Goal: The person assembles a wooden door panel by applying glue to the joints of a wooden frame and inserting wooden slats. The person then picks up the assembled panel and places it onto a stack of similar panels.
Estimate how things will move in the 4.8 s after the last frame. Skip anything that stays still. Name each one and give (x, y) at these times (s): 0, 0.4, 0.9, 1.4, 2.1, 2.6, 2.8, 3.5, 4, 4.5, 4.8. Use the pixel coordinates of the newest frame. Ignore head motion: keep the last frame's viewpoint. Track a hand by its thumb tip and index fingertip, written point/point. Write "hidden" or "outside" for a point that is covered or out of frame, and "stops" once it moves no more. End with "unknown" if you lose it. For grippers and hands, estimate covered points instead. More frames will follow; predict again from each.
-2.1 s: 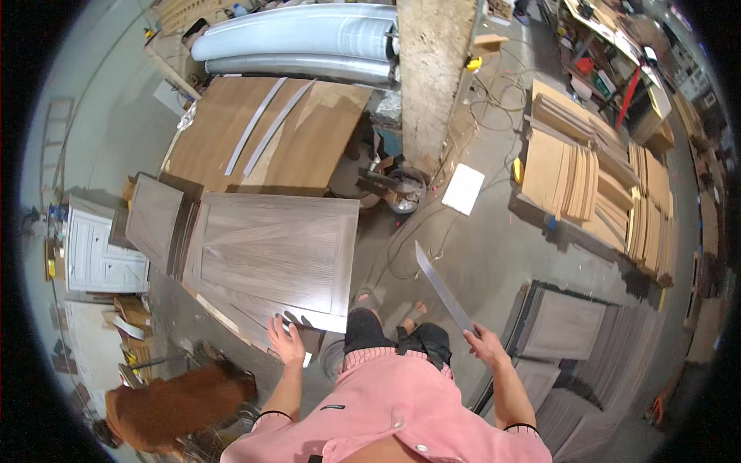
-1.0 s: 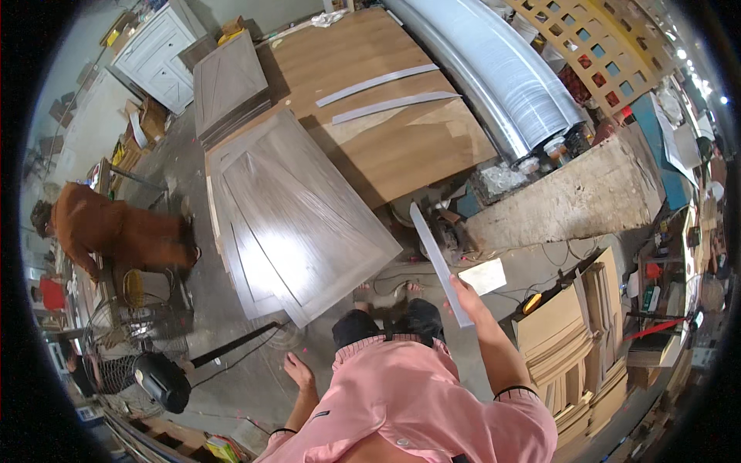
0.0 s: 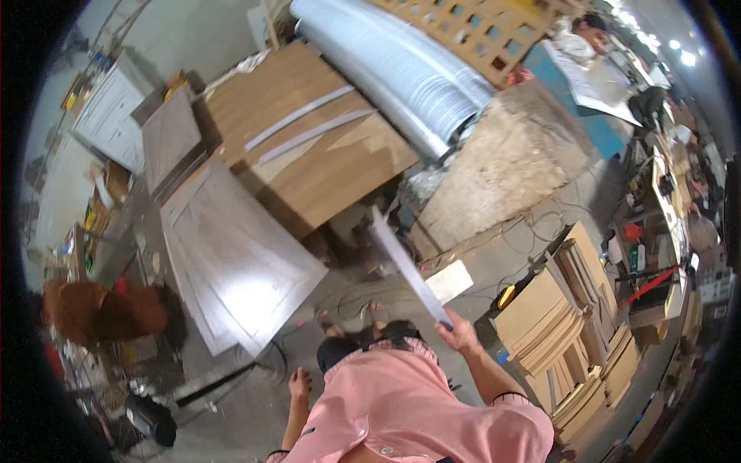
gray pointed wooden slat: (411, 272) (496, 122) outside outside hidden hidden hidden hidden hidden hidden hidden
gray pointed wooden slat: (315, 132) (315, 132) (315, 132) (315, 132) (315, 132) (311, 133) (314, 135) (267, 225) (319, 265) (243, 259) (223, 251)
gray wooden door panel: (241, 252) (241, 252) (241, 252) (241, 252) (241, 252) (241, 252) (241, 252) (241, 252) (254, 241) (268, 242) (272, 243)
left hand: (300, 366)/(305, 369) (303, 345)/(305, 349) (308, 344)/(312, 349) (321, 351)/(320, 354) (303, 265)/(306, 269) (284, 162)/(281, 150) (288, 170)/(286, 163) (317, 325)/(318, 308) (274, 320)/(263, 312) (258, 327)/(247, 309) (210, 240)/(200, 225)
right hand: (437, 326)/(444, 311) (490, 268)/(504, 230) (606, 44)/(619, 30) (589, 22)/(586, 6) (533, 173)/(531, 156) (437, 361)/(441, 354) (437, 346)/(443, 341) (308, 294)/(309, 280) (357, 347)/(373, 331) (280, 328)/(290, 314) (259, 314)/(267, 299)

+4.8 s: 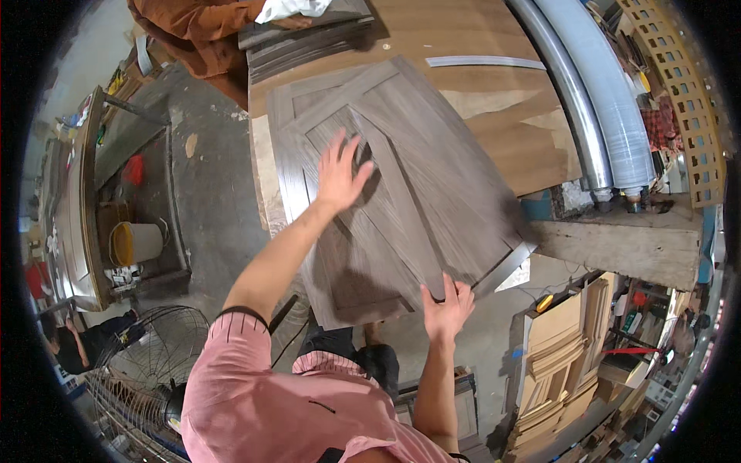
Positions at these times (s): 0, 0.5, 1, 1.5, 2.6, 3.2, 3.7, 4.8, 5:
gray pointed wooden slat: (401, 197) (394, 192) (413, 210) (416, 218) (395, 187) (396, 187) (395, 205) (398, 214) (400, 213)
left hand: (369, 168)/(357, 140) (365, 146)/(358, 121) (360, 138)/(354, 112) (362, 140)/(356, 113) (373, 148)/(362, 119) (372, 147)/(361, 118) (363, 143)/(351, 114) (366, 148)/(359, 118) (368, 150)/(362, 121)
right hand: (424, 290)/(445, 275) (411, 274)/(433, 261) (414, 258)/(435, 249) (415, 262)/(436, 252) (421, 267)/(440, 255) (421, 266)/(439, 253) (413, 267)/(432, 255) (401, 296)/(431, 284) (403, 299)/(433, 286)

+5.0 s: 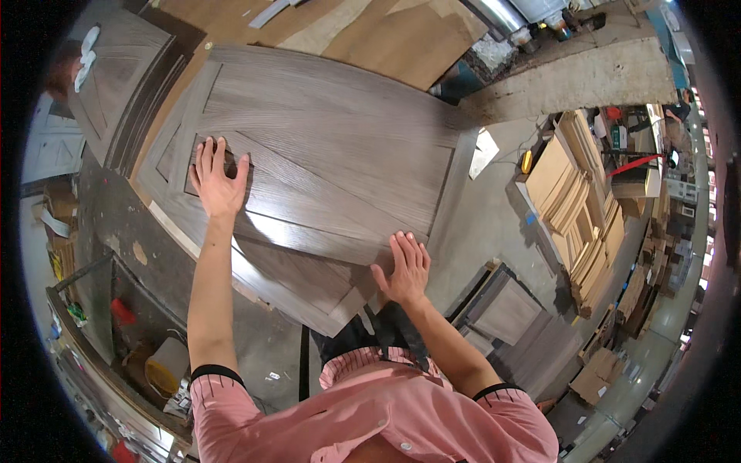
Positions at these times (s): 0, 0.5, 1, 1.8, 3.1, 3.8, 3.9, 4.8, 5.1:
gray pointed wooden slat: (316, 189) (302, 172) (304, 177) stops
left hand: (243, 159)/(219, 138) (246, 159)/(219, 141) (253, 160)/(220, 143) (256, 164)/(224, 146) (221, 141)/(208, 133) (333, 275)/(318, 258) (360, 285)/(347, 267) unknown
right hand: (376, 266)/(395, 237) (354, 212)/(361, 184) (214, 130)/(216, 111) (215, 133)/(217, 116) (449, 296)/(452, 286) (498, 283)/(498, 274) (502, 281)/(501, 272) (515, 298)/(515, 289) (514, 305)/(515, 296)

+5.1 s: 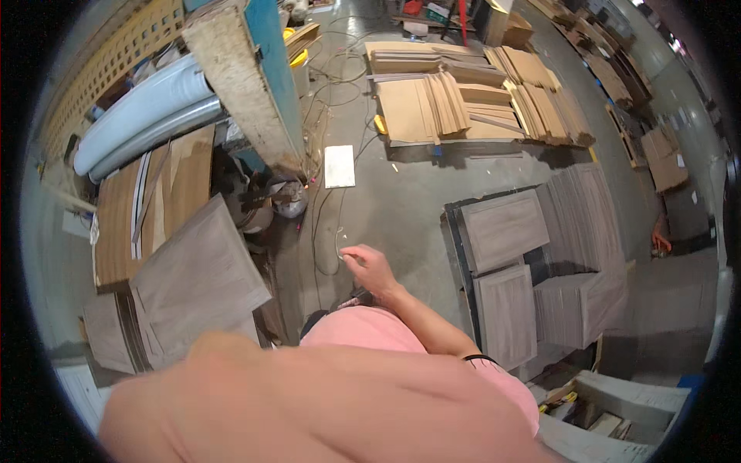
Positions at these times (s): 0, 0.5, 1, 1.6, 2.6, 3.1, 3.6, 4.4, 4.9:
right hand: (349, 257)/(346, 250) (366, 256)/(363, 251) (285, 269)/(284, 266) (271, 275)/(275, 238) (279, 276)/(291, 239) (292, 273)/(298, 236) (294, 272)/(298, 239) (292, 267)/(296, 236) (278, 275)/(288, 250)

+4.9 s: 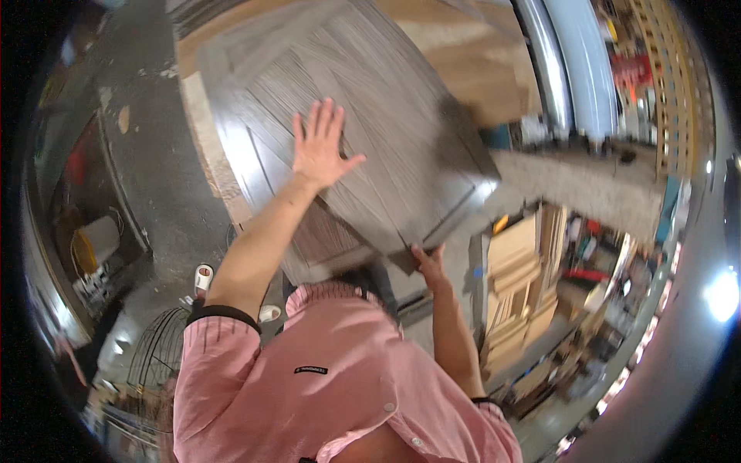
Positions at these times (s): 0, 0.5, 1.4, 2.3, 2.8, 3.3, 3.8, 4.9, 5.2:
gray wooden door panel: (373, 130) (388, 152) (397, 145) (370, 127) (368, 126) (368, 129) (323, 190) stops
right hand: (414, 245)/(431, 236) (411, 240)/(429, 237) (414, 235)/(423, 236) (416, 244)/(437, 235) (420, 238)/(439, 229) (420, 233)/(435, 222) (436, 190)/(438, 186) (308, 285)/(309, 283) (261, 332)/(262, 329)

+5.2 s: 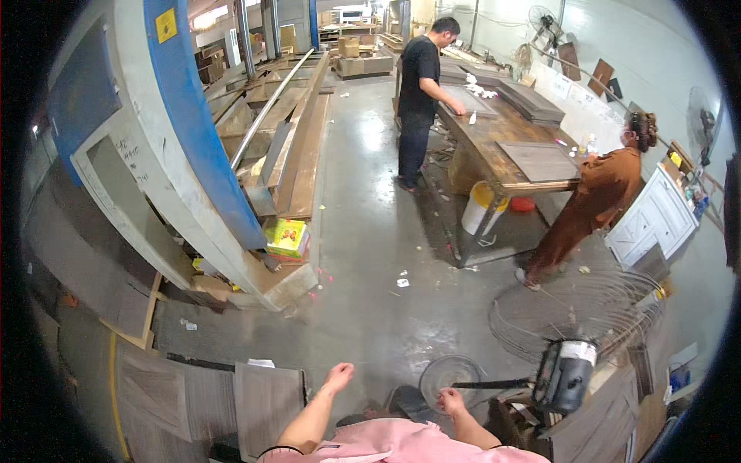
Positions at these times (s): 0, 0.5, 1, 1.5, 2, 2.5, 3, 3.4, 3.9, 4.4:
small white glue bottle: hidden hidden hidden hidden hidden hidden (430, 91) (432, 90) (428, 74) (429, 74)
left hand: (352, 365)/(353, 367) (312, 353)/(310, 361) (328, 244)/(328, 251) (331, 169)/(331, 174) (336, 155)/(334, 161) (366, 83)/(366, 86) (407, 64)/(409, 62) (410, 69)/(420, 67) (428, 70)/(434, 68) (444, 71)/(448, 71)
right hand: (440, 390)/(439, 391) (416, 276)/(415, 279) (420, 238)/(422, 241) (404, 194)/(407, 199) (381, 99)/(382, 101) (423, 83)/(424, 84) (429, 89)/(432, 91) (432, 89)/(433, 91) (427, 74)/(433, 75) (428, 74)/(433, 75)

